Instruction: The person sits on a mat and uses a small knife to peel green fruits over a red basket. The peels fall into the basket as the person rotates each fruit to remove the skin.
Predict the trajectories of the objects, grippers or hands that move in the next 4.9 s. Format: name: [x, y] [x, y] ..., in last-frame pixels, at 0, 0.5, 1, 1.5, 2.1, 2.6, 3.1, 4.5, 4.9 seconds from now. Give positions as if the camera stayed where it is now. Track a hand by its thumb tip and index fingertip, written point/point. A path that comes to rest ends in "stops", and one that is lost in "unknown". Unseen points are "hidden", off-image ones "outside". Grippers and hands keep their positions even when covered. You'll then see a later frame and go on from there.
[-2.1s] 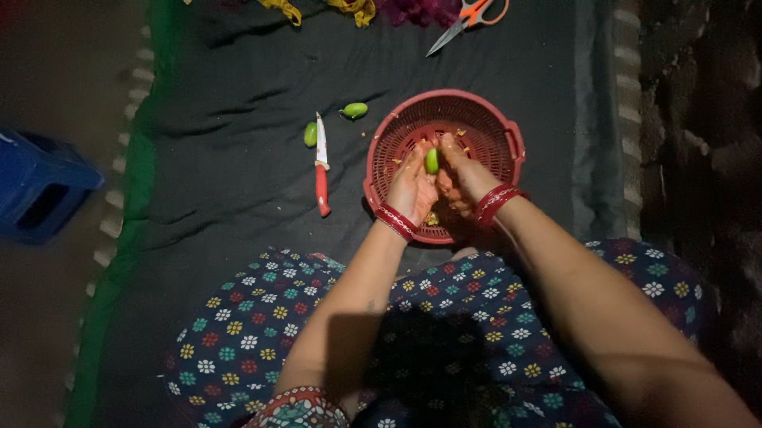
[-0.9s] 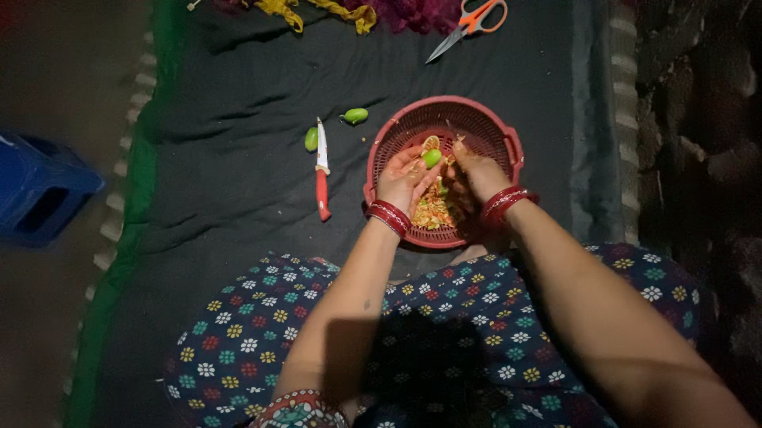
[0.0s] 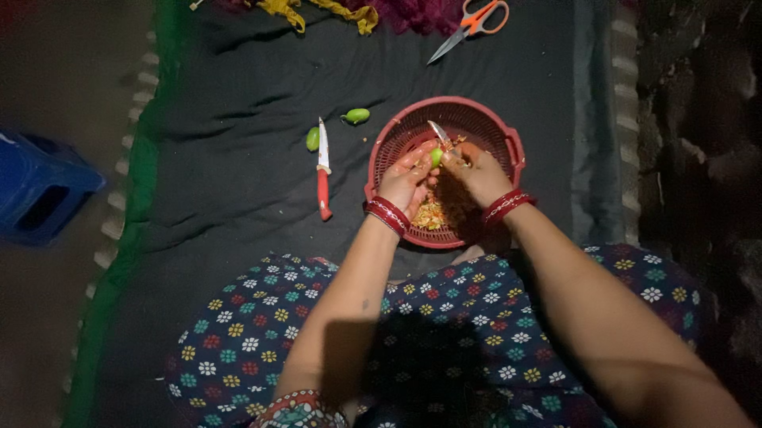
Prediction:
small dark-handled knife: [448, 141] [449, 139] [447, 141] [447, 143] [447, 141] [449, 141] [449, 143] [437, 151] [434, 151]
right hand: [445, 156]/[442, 156] [439, 159]/[451, 144] [440, 162]/[446, 145] [437, 163]/[451, 151] [440, 162]/[457, 145] [444, 158]/[459, 144] [445, 158]/[459, 144] [429, 174]/[438, 163] [430, 171]/[443, 167]

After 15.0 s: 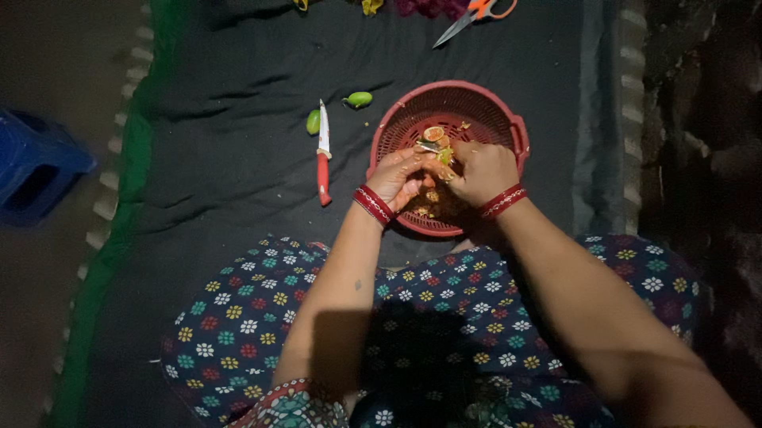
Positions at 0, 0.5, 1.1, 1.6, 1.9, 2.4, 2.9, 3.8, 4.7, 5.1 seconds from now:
small dark-handled knife: [437, 150] [432, 155] [436, 152] [433, 153] [433, 151] [458, 142] [466, 137] [447, 148] [469, 146] [466, 145]
left hand: [422, 156]/[433, 153] [421, 157]/[433, 153] [423, 158]/[436, 155] [425, 161]/[434, 160] [426, 162]/[433, 157] [423, 173]/[437, 158] [439, 171]/[443, 160] [432, 159]/[438, 149] [408, 170]/[415, 148] [423, 172]/[429, 155]
right hand: [432, 163]/[457, 159] [431, 163]/[452, 167] [432, 162]/[455, 162] [441, 161]/[453, 165] [451, 165]/[462, 167] [468, 158]/[472, 145] [479, 144]/[483, 133] [452, 160]/[455, 155] [469, 155]/[481, 137] [467, 155]/[476, 148]

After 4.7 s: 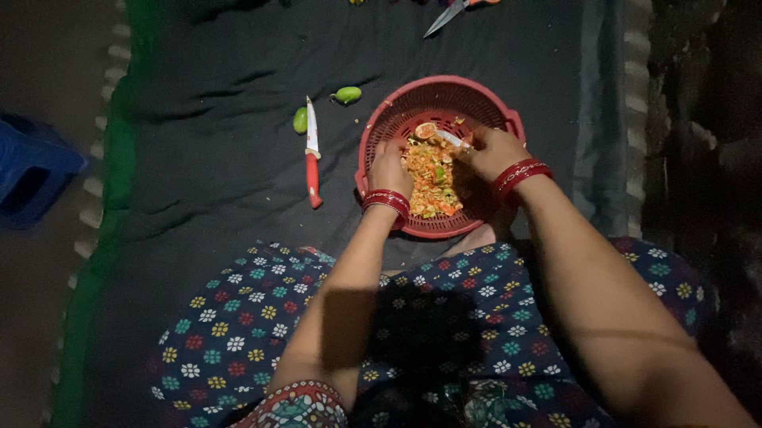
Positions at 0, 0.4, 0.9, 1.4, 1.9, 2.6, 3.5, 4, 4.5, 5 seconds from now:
small dark-handled knife: [456, 141] [453, 140] [458, 134] [456, 130] [451, 124] [431, 137] [426, 141] stops
left hand: [397, 167]/[402, 144] [411, 169]/[416, 152] [425, 148]/[440, 133] [436, 136]/[440, 133] [427, 146]/[436, 136] [416, 147]/[423, 144] [414, 145]/[423, 141] [416, 150]/[419, 145] [414, 158]/[424, 145] [412, 148]/[422, 140]
right hand: [456, 151]/[468, 132] [454, 150]/[464, 144] [465, 143]/[468, 127] [463, 139]/[468, 129] [456, 137]/[458, 139] [424, 157]/[436, 148] [424, 156]/[436, 147] [426, 154]/[445, 147] [422, 155]/[446, 158] [416, 162]/[446, 151]

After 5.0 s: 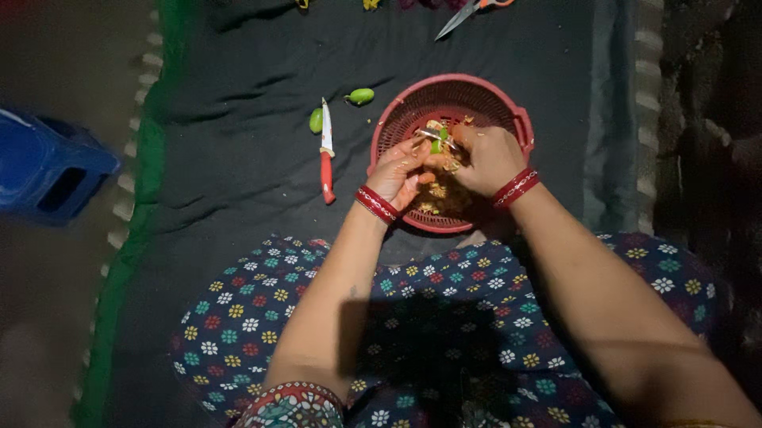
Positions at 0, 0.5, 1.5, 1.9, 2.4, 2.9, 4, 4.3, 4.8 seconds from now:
left hand: [425, 146]/[436, 137] [425, 151]/[435, 141] [423, 147]/[432, 142] [423, 148]/[432, 141] [424, 148]/[435, 143] [424, 151]/[432, 145] [431, 161]/[438, 149] [428, 158]/[434, 148] [425, 156]/[433, 144]
right hand: [428, 159]/[459, 149] [433, 152]/[451, 152] [433, 150]/[448, 151] [437, 150]/[455, 155] [436, 156]/[463, 150] [434, 149]/[453, 155] [440, 149]/[461, 154] [439, 149]/[459, 157] [436, 154]/[464, 152]

